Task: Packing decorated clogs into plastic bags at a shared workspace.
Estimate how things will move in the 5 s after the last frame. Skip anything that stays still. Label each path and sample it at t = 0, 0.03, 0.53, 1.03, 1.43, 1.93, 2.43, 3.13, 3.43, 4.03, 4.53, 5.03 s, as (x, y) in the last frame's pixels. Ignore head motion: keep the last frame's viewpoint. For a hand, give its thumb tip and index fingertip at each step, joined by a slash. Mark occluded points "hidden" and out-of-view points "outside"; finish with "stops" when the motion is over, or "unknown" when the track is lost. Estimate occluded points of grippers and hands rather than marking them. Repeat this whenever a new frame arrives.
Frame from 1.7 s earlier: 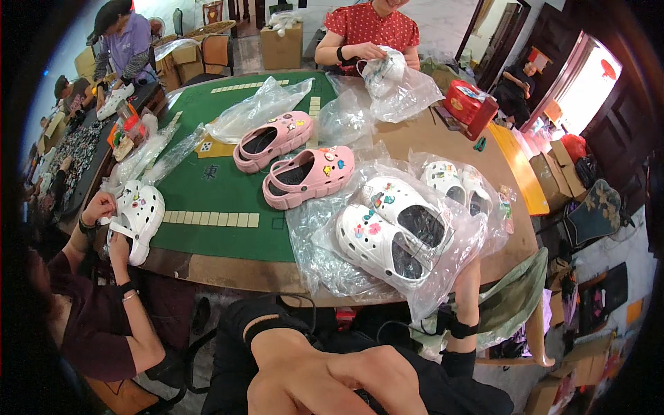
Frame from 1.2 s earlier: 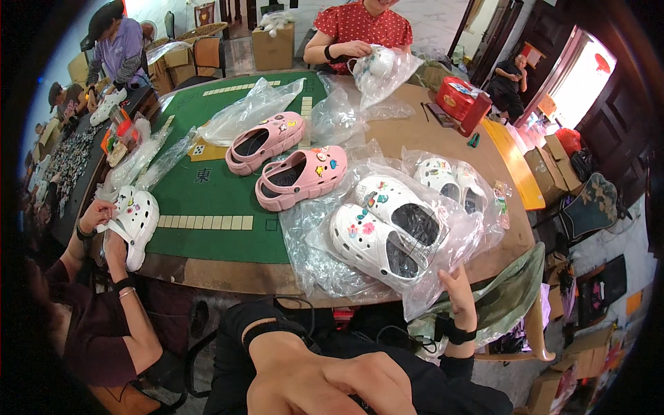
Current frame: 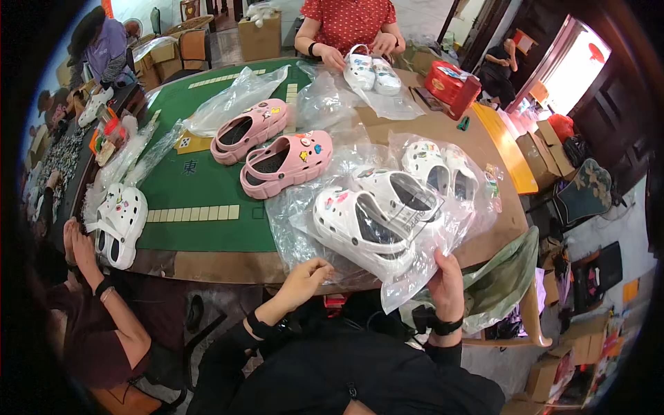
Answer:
bagged pair of white clogs: (379, 220) (380, 221) (383, 232) (383, 233) (387, 248) (367, 226) (357, 224) (353, 226) (352, 226) (353, 229) (353, 229) (363, 229)
left hand: (329, 269)/(331, 269) (329, 270)/(331, 269) (325, 262)/(325, 257) (319, 243)/(337, 249) unknown
right hand: (435, 245)/(423, 240) (440, 243)/(426, 237) (418, 268)/(413, 240) (418, 263)/(412, 235) (385, 312)/(369, 311) (369, 298)/(361, 307) (358, 278)/(354, 267) (359, 296)/(359, 291) (414, 309)/(404, 302) (423, 289)/(424, 296) (428, 286)/(432, 296) (427, 288)/(388, 293)

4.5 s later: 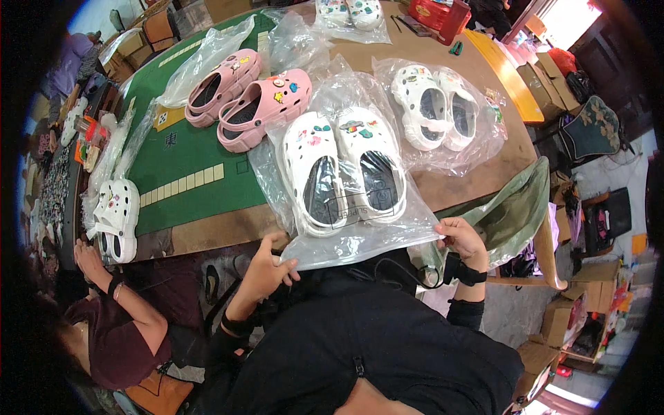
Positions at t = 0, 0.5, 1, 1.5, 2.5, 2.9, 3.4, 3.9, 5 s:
bagged pair of white clogs: (344, 171) (354, 168) (372, 173) (375, 184) (554, 235) (517, 238) (492, 235) (500, 218) (497, 226)
green woven sack: (504, 218) (504, 218) (504, 218) (504, 218) (468, 237) (473, 228) (477, 225) (479, 221) (485, 222)
left hand: (293, 260)/(286, 242) (355, 248)/(353, 247) (386, 285)/(388, 277) (383, 300)/(393, 292) (431, 263)/(462, 243) (430, 256)/(440, 252) (426, 288)/(428, 286) (418, 276)/(418, 275) (419, 279)/(420, 277)
right hand: (435, 226)/(440, 236) (433, 229)/(392, 237) (409, 209)/(382, 209) (401, 238)/(395, 211) (524, 258)/(538, 262) (514, 265)/(531, 266) (495, 252)/(515, 251) (497, 236)/(511, 240) (490, 236)/(491, 235)

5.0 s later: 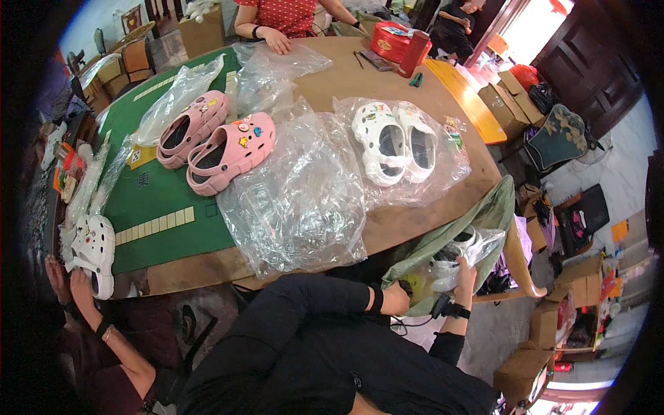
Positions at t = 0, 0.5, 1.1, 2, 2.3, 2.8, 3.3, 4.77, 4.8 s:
bagged pair of white clogs: (465, 249) (456, 254) (434, 268) (434, 268) (434, 268) (434, 268) (434, 268) hidden hidden
bagged pair of white clogs: (395, 142) (395, 142) (395, 142) (395, 142) (394, 140) (399, 149) (467, 186) (442, 288) (442, 288)
green woven sack: (451, 247) (452, 244) (453, 250) (449, 255) (464, 250) (454, 251) (439, 277) (476, 192) (476, 192)
left hand: (393, 308)/(394, 306) (391, 311)/(391, 307) (381, 306)/(386, 292) (391, 286)/(395, 265) (412, 298)/(420, 265) (408, 286)/(401, 280) (409, 292)/(402, 274) (401, 270)/(403, 254) (395, 261)/(395, 247)
right hand: (460, 258)/(462, 257) (449, 257)/(473, 251) (449, 240)/(450, 240) (410, 134)/(442, 104) (393, 166)/(426, 145) (439, 143)/(439, 137) (539, 197)/(540, 187) (435, 183)/(433, 161) (423, 163)/(419, 137)

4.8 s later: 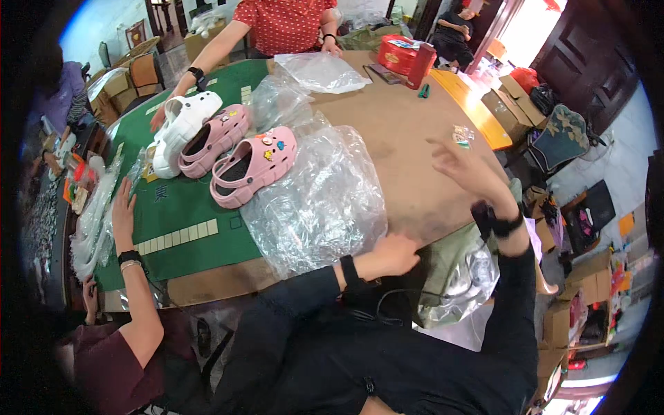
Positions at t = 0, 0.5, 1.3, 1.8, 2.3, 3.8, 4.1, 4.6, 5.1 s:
pair of pink clogs: (237, 155) (237, 155) (237, 155) (237, 155) (237, 155) (398, 133) (397, 144) stops
clear plastic bag: (280, 102) (275, 99) (286, 83) (314, 26) (301, 91) (301, 91) (301, 91) (291, 94) (271, 122)
left hand: (414, 263)/(412, 250) (325, 244)/(325, 224) (326, 248)/(329, 225) (324, 248)/(327, 225) (330, 245)/(332, 224) (319, 249)/(319, 227) (317, 253)/(316, 229) (331, 248)/(328, 223) (264, 194)/(250, 175)
right hand: (437, 167)/(432, 144) (292, 111)/(286, 112) (284, 58)/(283, 57) (331, 45)/(333, 39) (282, 44)/(288, 30) (423, 120)/(413, 114) (371, 114)/(361, 108) (318, 99)/(312, 86) (246, 199)/(215, 164)

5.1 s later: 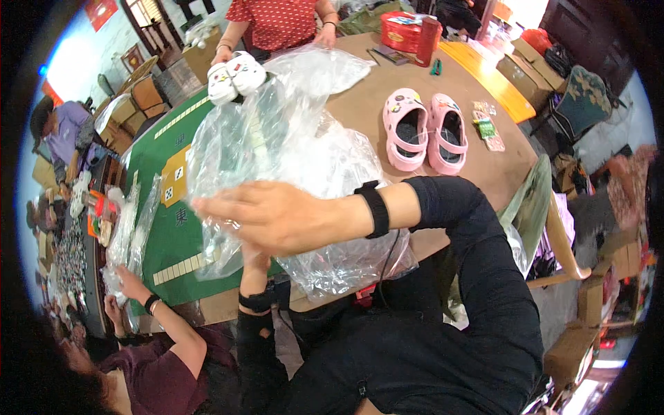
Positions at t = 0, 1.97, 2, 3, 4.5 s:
clear plastic bag: (259, 156) (312, 205) (311, 205) (325, 284) (383, 285)
left hand: (278, 214)/(262, 194) (325, 276)/(321, 259) (325, 276)/(321, 259) (275, 288)/(277, 277) (344, 328)/(356, 319)
right hand: (253, 235)/(211, 211) (317, 121)/(315, 114) (327, 140)/(321, 128) (418, 193)/(394, 186) (364, 192)/(372, 185)

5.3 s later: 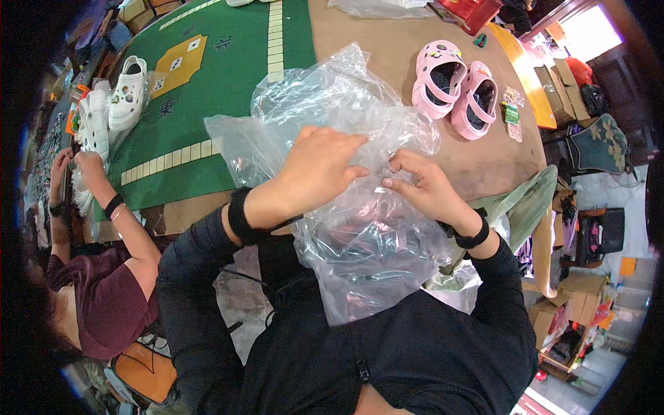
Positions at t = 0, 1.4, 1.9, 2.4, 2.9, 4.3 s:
clear plastic bag: (358, 218) (350, 208) (347, 206) (348, 207) (346, 205) (346, 202)
left hand: (361, 154)/(365, 136) (345, 139)/(337, 138) (338, 132)/(330, 133) (341, 130)/(333, 130) (332, 118)/(326, 116) (314, 97)/(307, 97)
right hand: (385, 186)/(391, 174) (390, 196)/(398, 196) (386, 201)/(400, 206) (370, 191)/(381, 188) (371, 203)/(379, 202) (383, 226)/(403, 232)

